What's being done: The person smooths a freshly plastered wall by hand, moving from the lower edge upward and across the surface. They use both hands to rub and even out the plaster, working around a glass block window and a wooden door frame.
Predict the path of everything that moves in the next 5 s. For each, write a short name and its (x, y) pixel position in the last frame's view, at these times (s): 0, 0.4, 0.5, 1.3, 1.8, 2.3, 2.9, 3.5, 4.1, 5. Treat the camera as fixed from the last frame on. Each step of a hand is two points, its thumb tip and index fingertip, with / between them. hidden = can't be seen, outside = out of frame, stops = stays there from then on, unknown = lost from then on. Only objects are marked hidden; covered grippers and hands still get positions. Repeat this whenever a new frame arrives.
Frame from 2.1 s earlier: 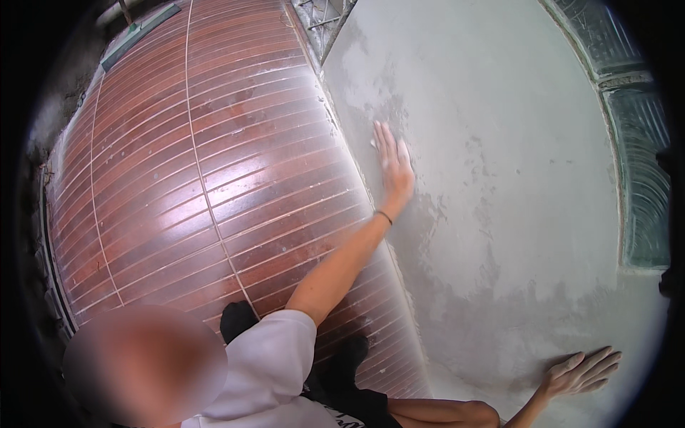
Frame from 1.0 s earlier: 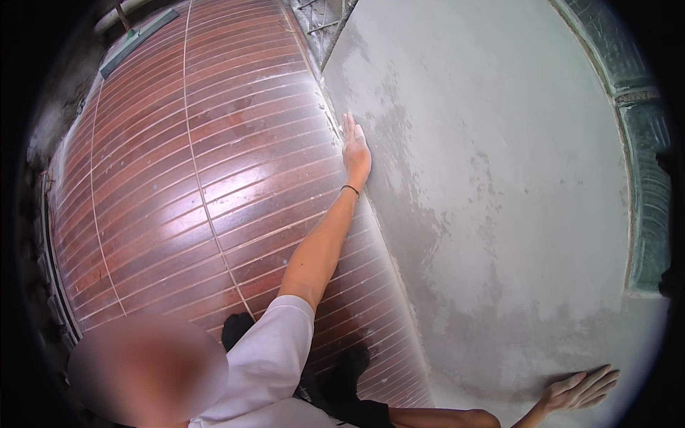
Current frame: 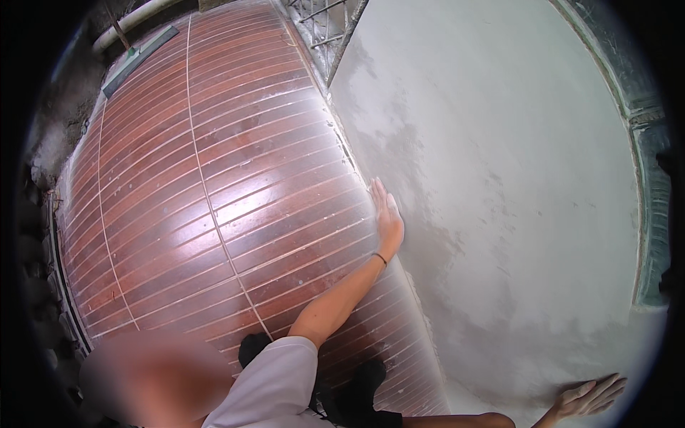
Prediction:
reddish-brown sandpaper sheet: (381, 200) (361, 164) (383, 204) (365, 168) (386, 192) (373, 177) (377, 194) (387, 189) (413, 209) (375, 155)
left hand: (386, 190)/(372, 174) (368, 158)/(356, 145) (391, 196)/(378, 179) (369, 160)/(355, 148) (396, 187)/(379, 165) (382, 169)/(366, 152) (385, 184)/(369, 167) (398, 184)/(380, 165) (425, 199)/(407, 170) (364, 119)/(349, 108)

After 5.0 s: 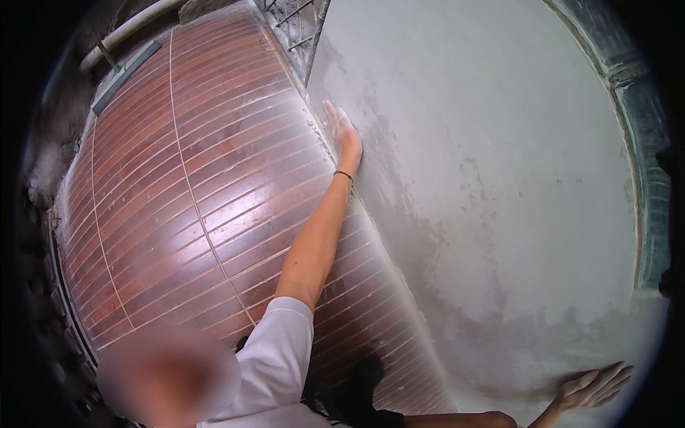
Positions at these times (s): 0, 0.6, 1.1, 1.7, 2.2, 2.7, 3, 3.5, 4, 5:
reddish-brown sandpaper sheet: (355, 151) (333, 125) hidden hidden hidden hidden (411, 196) hidden hidden hidden
left hand: (343, 116)/(328, 107) (343, 125)/(328, 112) (349, 125)/(332, 112) (368, 127)/(347, 110) (357, 116)/(338, 104) (360, 93)/(339, 80) (430, 199)/(413, 165) (423, 189)/(404, 155) (400, 111)/(372, 86) (427, 201)/(402, 173)
right hand: (599, 373)/(627, 360) (598, 376)/(624, 365) (598, 375)/(625, 364) (597, 372)/(624, 361) (596, 370)/(622, 358) (595, 372)/(621, 357) (595, 374)/(620, 358) (594, 373)/(620, 356) (592, 371)/(617, 351) (579, 414)/(605, 406)

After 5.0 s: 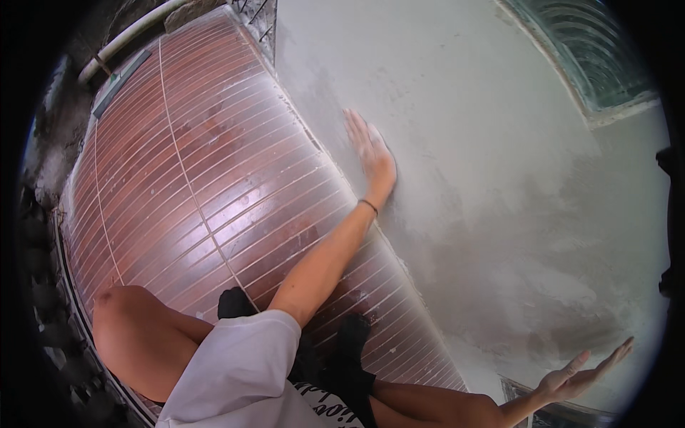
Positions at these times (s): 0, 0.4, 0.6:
reddish-brown sandpaper sheet: hidden (396, 188) (346, 126)
left hand: (376, 133)/(352, 114) (413, 187)/(391, 161) (367, 127)/(345, 112)
right hand: (597, 349)/(630, 336) (611, 299)/(641, 267) (609, 286)/(639, 252)

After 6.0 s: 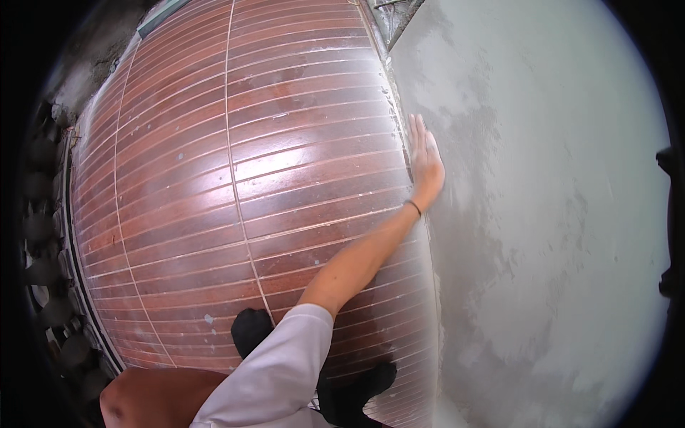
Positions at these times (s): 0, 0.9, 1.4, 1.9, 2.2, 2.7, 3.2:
reddish-brown sandpaper sheet: (420, 140) (433, 189) (436, 247) (423, 200) (423, 175) (418, 161) (415, 168)
left hand: (427, 138)/(414, 119) (445, 192)/(433, 165) (449, 248)/(436, 223) (431, 214)/(425, 192) (435, 184)/(426, 159) (428, 169)/(419, 144) (424, 168)/(414, 149)

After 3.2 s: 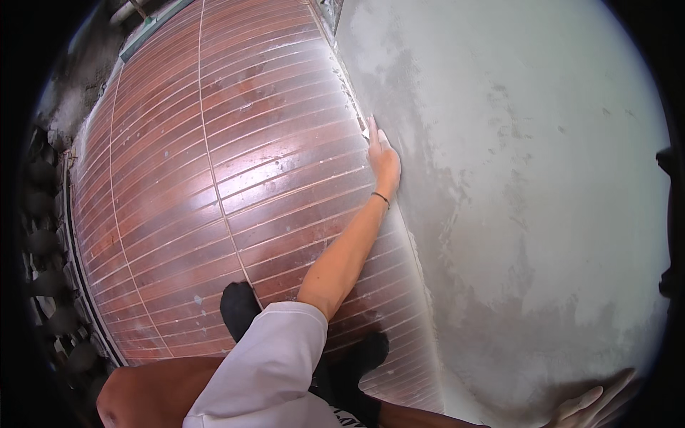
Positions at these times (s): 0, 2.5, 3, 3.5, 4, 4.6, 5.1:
reddish-brown sandpaper sheet: (374, 134) (391, 160) (380, 124) (361, 103) (368, 87) (360, 92) (385, 138)
left hand: (381, 132)/(371, 118) (399, 163)/(389, 143) (392, 134)/(382, 115) (366, 106)/(360, 90) (378, 94)/(370, 79) (371, 96)/(363, 81) (395, 141)/(385, 120)

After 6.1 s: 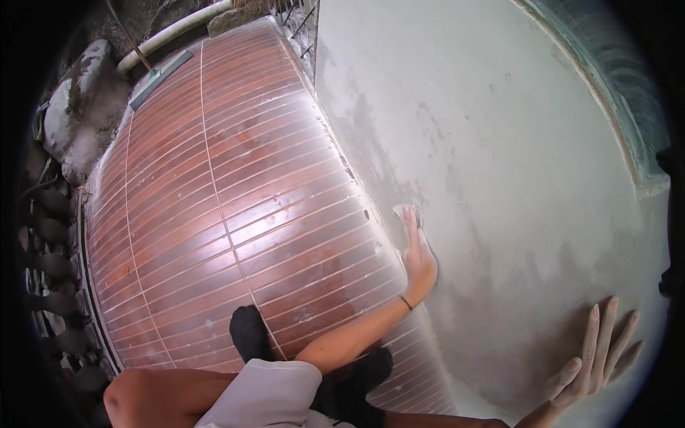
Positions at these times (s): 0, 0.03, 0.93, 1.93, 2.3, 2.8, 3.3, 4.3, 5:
reddish-brown sandpaper sheet: (409, 225) (405, 216) (422, 214) (340, 200) (362, 230) (347, 255) (405, 187) (401, 173) (417, 216)
left hand: (413, 225)/(402, 195) (414, 227)/(403, 196) (431, 219)/(423, 186) (326, 200)/(330, 193) (351, 234)/(347, 225) (356, 260)/(341, 242) (423, 183)/(399, 159) (424, 179)/(402, 151) (434, 219)/(414, 192)
right hand: (579, 356)/(600, 306) (577, 357)/(597, 307) (562, 362)/(566, 317) (457, 382)/(450, 373) (470, 353)/(462, 347) (534, 360)/(535, 349) unknown

